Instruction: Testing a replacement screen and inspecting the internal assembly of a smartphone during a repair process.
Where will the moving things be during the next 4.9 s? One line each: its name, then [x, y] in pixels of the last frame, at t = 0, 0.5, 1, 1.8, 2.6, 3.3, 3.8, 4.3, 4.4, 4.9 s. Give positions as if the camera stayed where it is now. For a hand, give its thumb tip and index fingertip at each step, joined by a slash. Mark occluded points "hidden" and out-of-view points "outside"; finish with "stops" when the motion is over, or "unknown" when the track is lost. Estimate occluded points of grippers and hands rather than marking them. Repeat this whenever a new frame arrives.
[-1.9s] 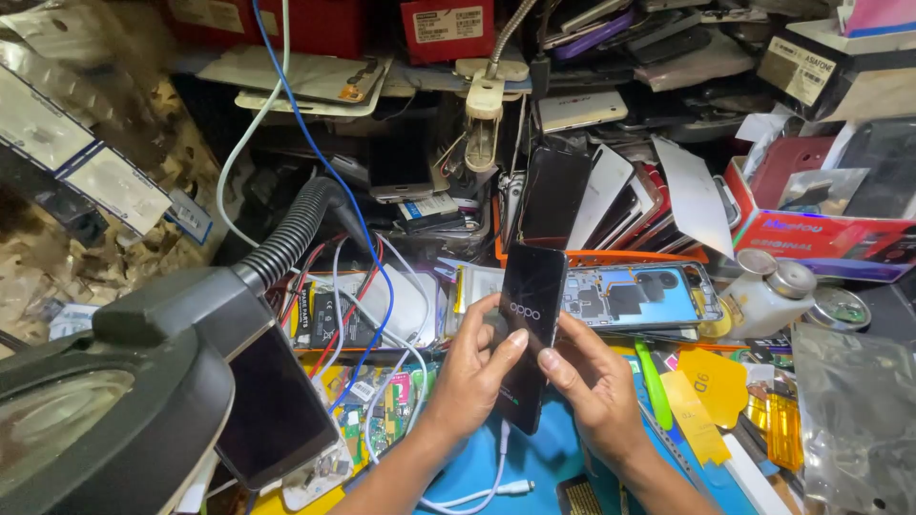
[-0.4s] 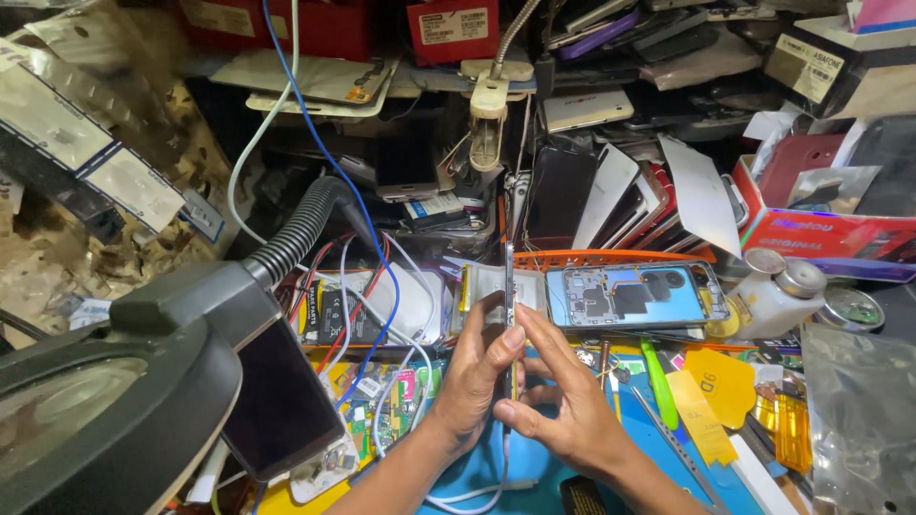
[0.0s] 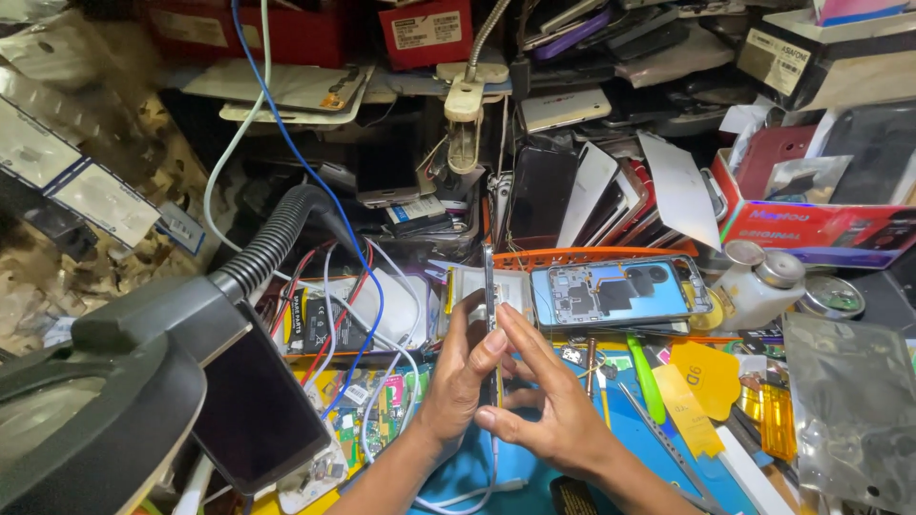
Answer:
OPPO smartphone with exposed battery: [491, 336] [492, 336] [492, 336] [465, 333] [456, 321] [445, 329] [465, 338] [453, 332] [459, 334] [470, 336]
grey-backed smartphone with black screen: [540, 197] [540, 197] [540, 197] [540, 197] [543, 190] [522, 344] [550, 363] [588, 287] [604, 216] [533, 188]
left hand: [501, 333]/[494, 285] [506, 336]/[496, 286] [509, 340]/[497, 285] [470, 329]/[470, 280] [465, 328]/[464, 288] [423, 318]/[501, 298] [450, 326]/[524, 318] [434, 320]/[502, 297] [444, 324]/[503, 297] [467, 330]/[509, 298]
right hand: [481, 413]/[498, 313] [483, 408]/[495, 312] [482, 410]/[495, 314] [556, 245]/[560, 216] [542, 180]/[564, 158] [550, 416]/[544, 397] [553, 401]/[568, 343] [582, 305]/[591, 275] [600, 239]/[615, 216] [538, 201]/[554, 195]

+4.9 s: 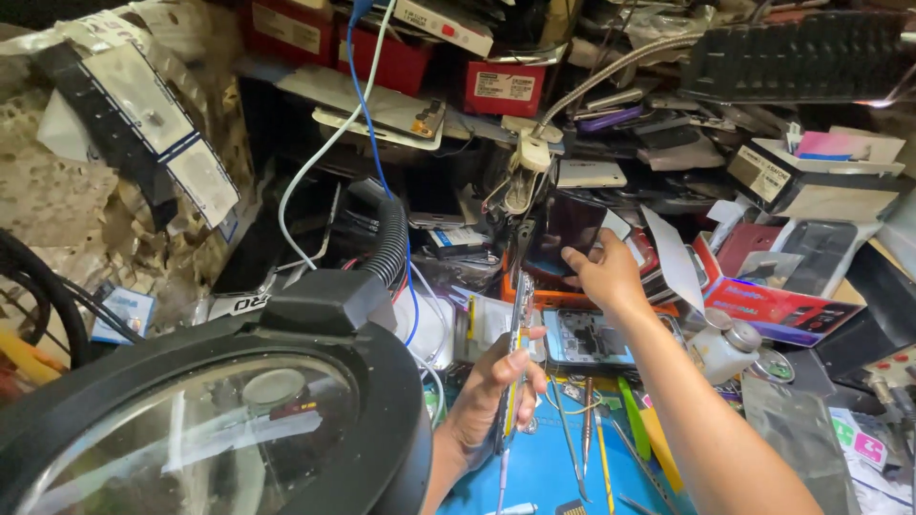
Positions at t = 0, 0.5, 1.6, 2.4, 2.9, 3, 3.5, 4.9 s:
OPPO smartphone with exposed battery: [515, 360] [517, 364] [545, 371] [548, 371] [541, 371] stops
grey-backed smartphone with black screen: [564, 236] [535, 240] [545, 246] stops
left hand: [525, 355]/[546, 330] [544, 363]/[529, 323] [532, 362]/[532, 337] [539, 358]/[541, 366] [531, 356]/[536, 367] [527, 355]/[530, 370] [529, 355]/[533, 362] [529, 358]/[536, 362]
right hand: [567, 248]/[578, 245] [547, 264]/[559, 237] [572, 391]/[552, 377] [564, 397]/[554, 390] [564, 402]/[553, 389] [558, 406]/[549, 389] stops

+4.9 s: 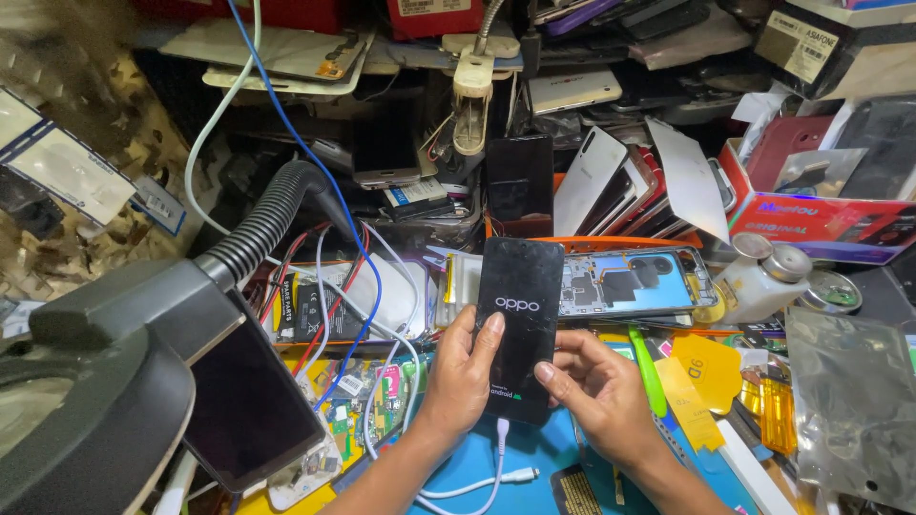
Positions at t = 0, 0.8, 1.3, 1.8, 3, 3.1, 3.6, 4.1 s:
OPPO smartphone with exposed battery: [515, 329] [548, 356] [540, 343] [520, 328] [533, 352] [533, 352] [511, 346] [543, 360]
left hand: [498, 317]/[513, 320] [531, 342]/[543, 347] [520, 331]/[538, 326] [523, 330]/[505, 290] [549, 379]/[555, 330] [548, 378]/[554, 320] [491, 330]/[573, 340] [514, 335]/[583, 358]
right hand: [541, 371]/[537, 348] [622, 305]/[617, 268] [611, 311]/[602, 289] [543, 369]/[538, 336] [553, 364]/[550, 351] [552, 364]/[550, 352] [576, 334]/[589, 297] [582, 332]/[570, 321]

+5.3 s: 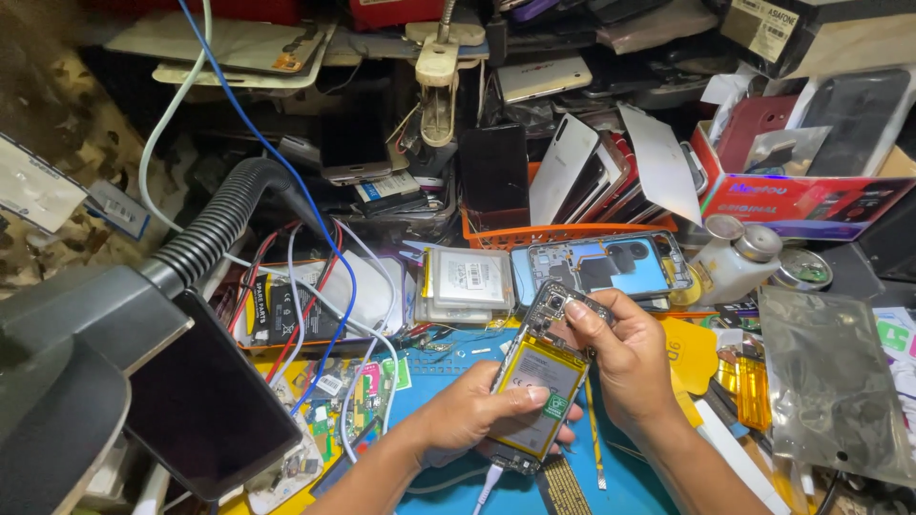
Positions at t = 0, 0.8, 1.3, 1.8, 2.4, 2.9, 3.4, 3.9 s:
OPPO smartphone with exposed battery: [544, 376] [545, 374] [547, 377] [548, 380] [553, 384] [521, 347] [543, 361] [519, 349]
left hand: [546, 393]/[569, 392] [548, 393]/[567, 383] [551, 400]/[569, 379] [552, 400]/[564, 396] [556, 404]/[566, 394] [530, 362]/[550, 349] [548, 384]/[559, 373] [487, 318]/[558, 335]
right hand: [572, 306]/[574, 312] [581, 315]/[577, 303] [585, 320]/[584, 309] [575, 316]/[573, 304] [568, 317]/[571, 321] [554, 324]/[545, 308] [553, 329]/[556, 314] [550, 321]/[534, 309]

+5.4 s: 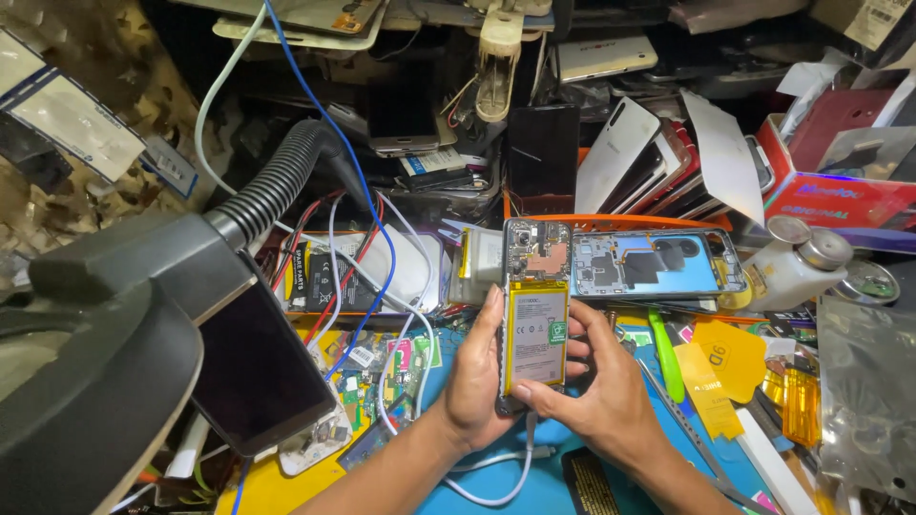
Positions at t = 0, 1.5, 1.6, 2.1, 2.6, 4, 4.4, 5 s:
OPPO smartphone with exposed battery: [535, 318] [524, 313] [524, 312] [524, 313] [524, 312] [550, 340] [577, 364] [560, 348]
left hand: [490, 289]/[571, 305] [478, 278]/[568, 306] [479, 278]/[568, 305] [482, 278]/[569, 306] [482, 276]/[568, 303] [554, 340]/[577, 336] [583, 369]/[598, 379] [566, 349]/[594, 348]
right hand: [520, 390]/[554, 303] [538, 368]/[556, 302] [542, 363]/[557, 302] [539, 363]/[552, 302] [537, 366]/[554, 301] [583, 332]/[621, 271] [585, 329]/[600, 302] [596, 322]/[593, 289]

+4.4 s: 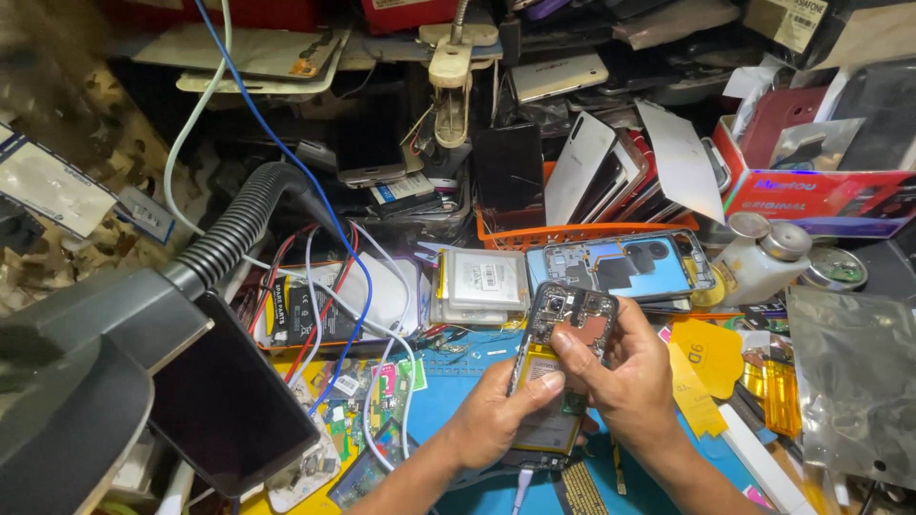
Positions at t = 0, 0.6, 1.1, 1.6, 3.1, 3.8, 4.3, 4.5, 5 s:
OPPO smartphone with exposed battery: [555, 375] [537, 360] [519, 346] [524, 355] [534, 359] [538, 364] [547, 376] [543, 372] [501, 334]
left hand: [560, 379]/[578, 387] [542, 361]/[572, 357] [524, 341]/[546, 339] [532, 349]/[558, 353] [540, 372]/[554, 364] [550, 377]/[562, 369] [560, 390]/[567, 381] [558, 389]/[569, 375] [500, 321]/[540, 318]
right hand: [560, 339]/[573, 311] [570, 332]/[566, 299] [555, 344]/[548, 313] [546, 350]/[543, 310] [549, 362]/[521, 326] [571, 340]/[552, 309] [571, 341]/[553, 303] [576, 338]/[559, 298] [564, 334]/[544, 312]

